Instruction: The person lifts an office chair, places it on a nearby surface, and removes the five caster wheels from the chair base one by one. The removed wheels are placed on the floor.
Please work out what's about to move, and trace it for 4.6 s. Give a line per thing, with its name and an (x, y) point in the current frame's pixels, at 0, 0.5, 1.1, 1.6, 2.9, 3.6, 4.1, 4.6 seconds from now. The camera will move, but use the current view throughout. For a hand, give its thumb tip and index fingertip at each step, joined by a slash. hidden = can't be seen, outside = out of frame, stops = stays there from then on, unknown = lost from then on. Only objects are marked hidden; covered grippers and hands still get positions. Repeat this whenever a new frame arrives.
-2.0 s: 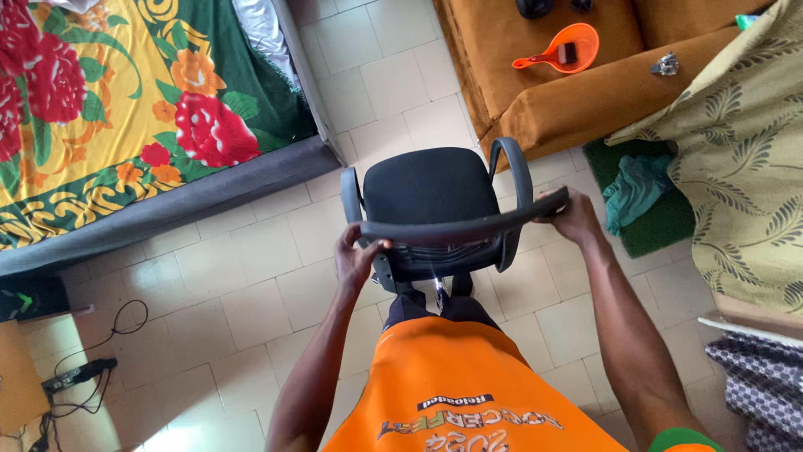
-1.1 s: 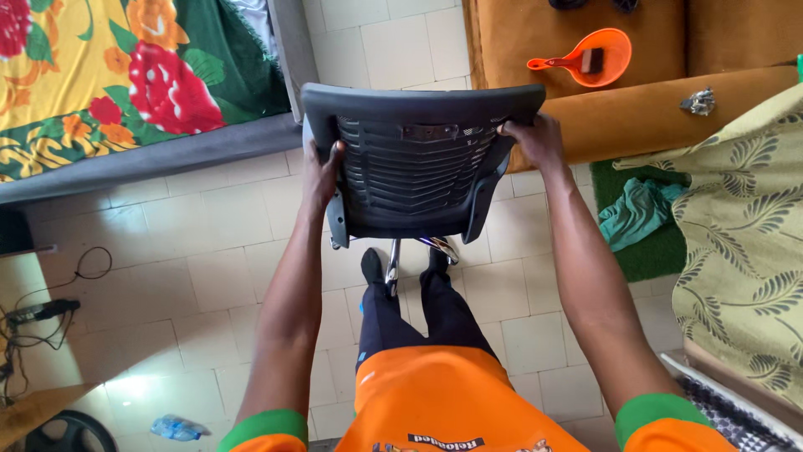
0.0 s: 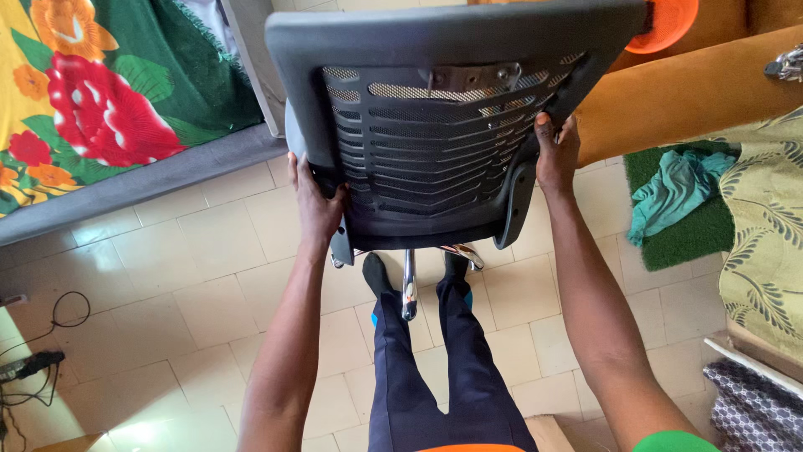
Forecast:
left hand: (344, 188)/(307, 150) (344, 181)/(308, 142) (342, 181)/(306, 141) (347, 186)/(293, 169) (339, 207)/(326, 198) (336, 211)/(324, 203) (338, 214)/(322, 204) (341, 212)/(325, 198)
right hand: (539, 122)/(548, 106) (532, 124)/(540, 108) (569, 121)/(547, 136) (567, 124)/(546, 136) (565, 139)/(545, 136) (557, 143)/(553, 155) (574, 142)/(567, 133) (538, 195)/(526, 193)

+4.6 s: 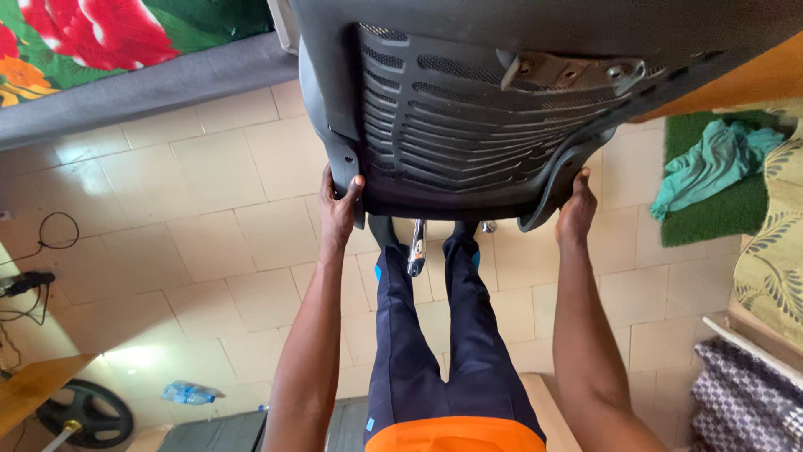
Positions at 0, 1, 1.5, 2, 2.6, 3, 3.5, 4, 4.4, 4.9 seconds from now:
black mesh office chair: (458, 138) (435, 217) (440, 245) (443, 209) (434, 182) (484, 173) (573, 146) (647, 123) (646, 128) (616, 145)
left hand: (360, 180)/(340, 159) (350, 260)/(341, 247) (349, 298)/(340, 284) (372, 240)/(357, 223) (343, 200)/(332, 183) (383, 143)/(364, 123) (569, 16)/outside outside outside (703, 44)/(671, 7)
right hand: (584, 174)/(565, 167) (569, 220)/(552, 223) (569, 271)/(552, 274) (569, 237)/(549, 236) (547, 236)/(528, 230) (576, 247)/(556, 234) (637, 249)/(608, 235) (671, 242)/(648, 227) (666, 232)/(641, 223) (598, 239)/(582, 227)

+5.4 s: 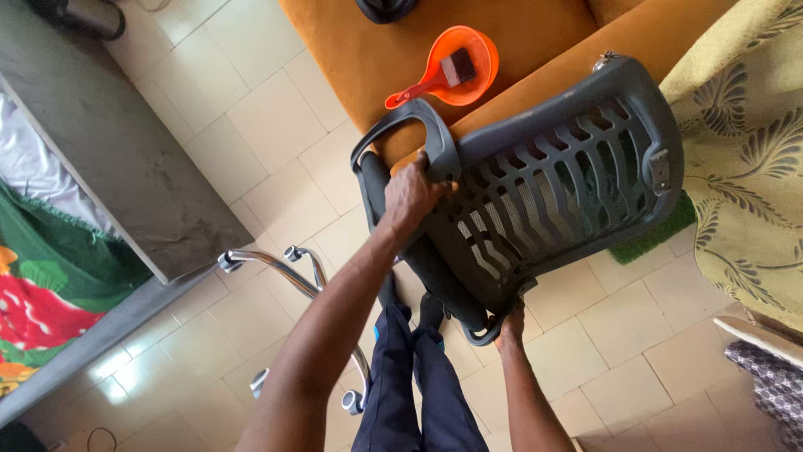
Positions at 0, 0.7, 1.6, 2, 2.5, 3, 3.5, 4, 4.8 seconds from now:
black mesh office chair: (483, 220) (474, 217) (475, 203) (471, 200) stops
small L-shaped hex key: hidden hidden (465, 189) (470, 190) (476, 209) (481, 234) stops
left hand: (453, 185)/(421, 147) (463, 195)/(422, 152) (454, 194)/(421, 152) (445, 220)/(420, 184) (419, 296)/(384, 258) (401, 308)/(394, 285) (407, 315)/(402, 295) (404, 319)/(400, 301) (388, 319)/(381, 302)
right hand: (516, 292)/(509, 282) (520, 286)/(515, 290) (467, 193)/(465, 180) (471, 197)/(470, 184) (479, 216)/(479, 204) (484, 244)/(483, 232) stops

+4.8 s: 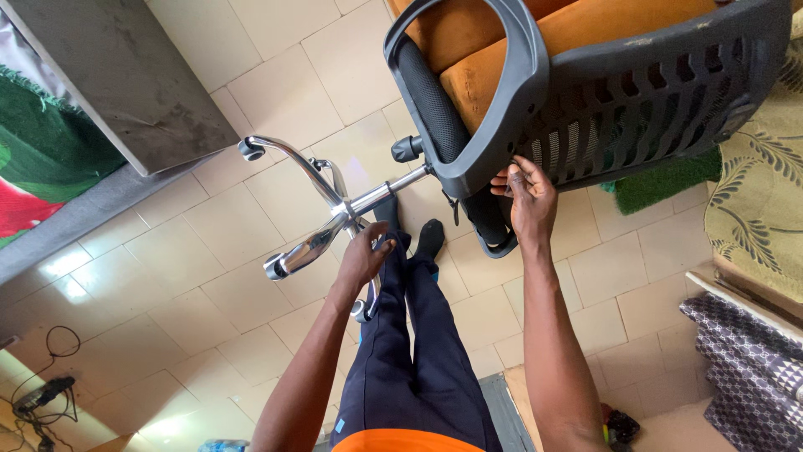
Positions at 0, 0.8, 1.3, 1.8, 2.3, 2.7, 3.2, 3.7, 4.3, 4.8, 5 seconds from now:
black mesh office chair: (521, 123) (518, 126) (525, 127) (524, 124) (525, 123) (514, 127) (491, 129) (523, 119) stops
small L-shaped hex key: (513, 162) (511, 193) (502, 194) (503, 195) (507, 193) (566, 175) (571, 169) (536, 187) (418, 263) (266, 361) (181, 415)
left hand: (391, 242)/(384, 223) (376, 277)/(367, 271) (371, 269)/(364, 262) (373, 261)/(368, 252) (393, 234)/(389, 222) (478, 190)/(446, 141) (485, 174)/(470, 103) (451, 235)/(425, 199) (397, 322)/(387, 299) (318, 320)/(312, 300) (265, 333)/(270, 312)
right hand: (511, 168)/(510, 155) (515, 175)/(509, 171) (509, 174)/(504, 172) (510, 177)/(506, 174) (515, 176)/(509, 169) (574, 168)/(566, 158) (580, 161)/(570, 155) (537, 190)/(530, 180) (454, 416)/(463, 403) outside (204, 402)/(200, 390)

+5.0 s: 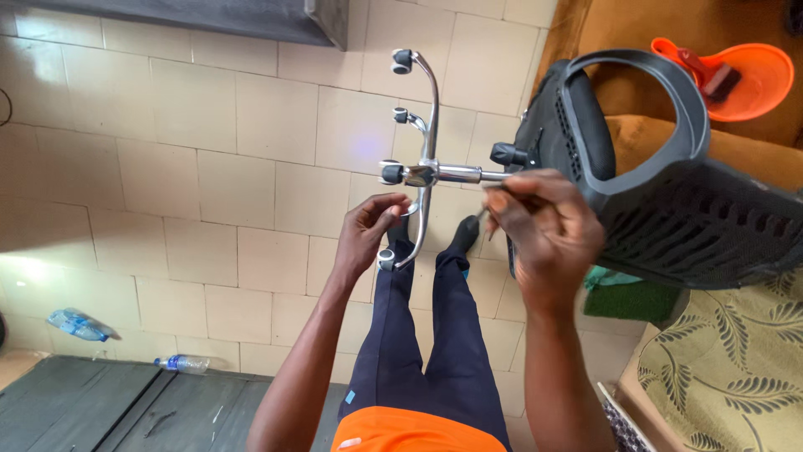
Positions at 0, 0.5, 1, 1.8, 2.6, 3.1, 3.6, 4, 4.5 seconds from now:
black mesh office chair: (627, 188) (627, 188) (627, 188) (627, 188) (627, 188) (603, 191) (594, 188) (596, 182) (585, 173)
small L-shaped hex key: (487, 198) (400, 148) (347, 100) outside stops
black and white caster wheel: (391, 172) (391, 172) (391, 172) (391, 172) (391, 172) (385, 179) (386, 188) (385, 194) (383, 185)
left hand: (398, 208)/(404, 195) (396, 172)/(402, 167) (359, 121)/(361, 117) (303, 10)/(301, 10) (305, 11)/outside (390, 179)/(395, 161) (389, 201)/(392, 174) (386, 202)/(389, 184) (378, 195)/(377, 185)
right hand: (500, 202)/(514, 189) (414, 150)/(418, 142) (425, 147)/(423, 144) (397, 134)/(397, 130) (415, 141)/(419, 137) (409, 193)/(407, 160) (398, 194)/(400, 178) (401, 197)/(403, 184) (401, 193)/(406, 181)

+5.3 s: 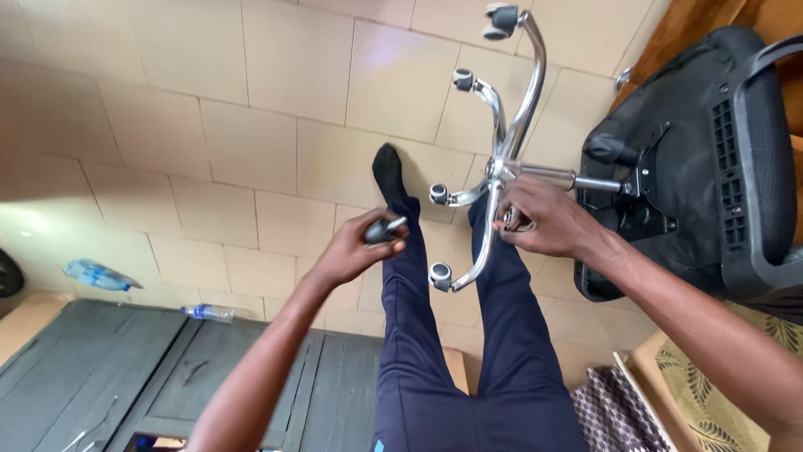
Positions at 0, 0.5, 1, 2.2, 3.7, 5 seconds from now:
black mesh office chair: (709, 188) (711, 199) (711, 199) (711, 199) (688, 197) (678, 195)
black and white caster wheel: (380, 231) (469, 194) (655, 115) (434, 109) hidden hidden
black and white caster wheel: (501, 21) (501, 21) (501, 21) (501, 21) (507, 40) (489, 52)
left hand: (399, 250)/(396, 235) (493, 227)/(476, 166) (509, 176)/(500, 116) (450, 113)/(435, 105) (509, 65)/(493, 52) (483, 80)/(479, 82)
right hand: (499, 235)/(504, 217) (500, 212)/(504, 169) (623, 124)/(639, 99) (535, 68)/(540, 41) (521, 71)/(519, 38) (504, 86)/(502, 54)

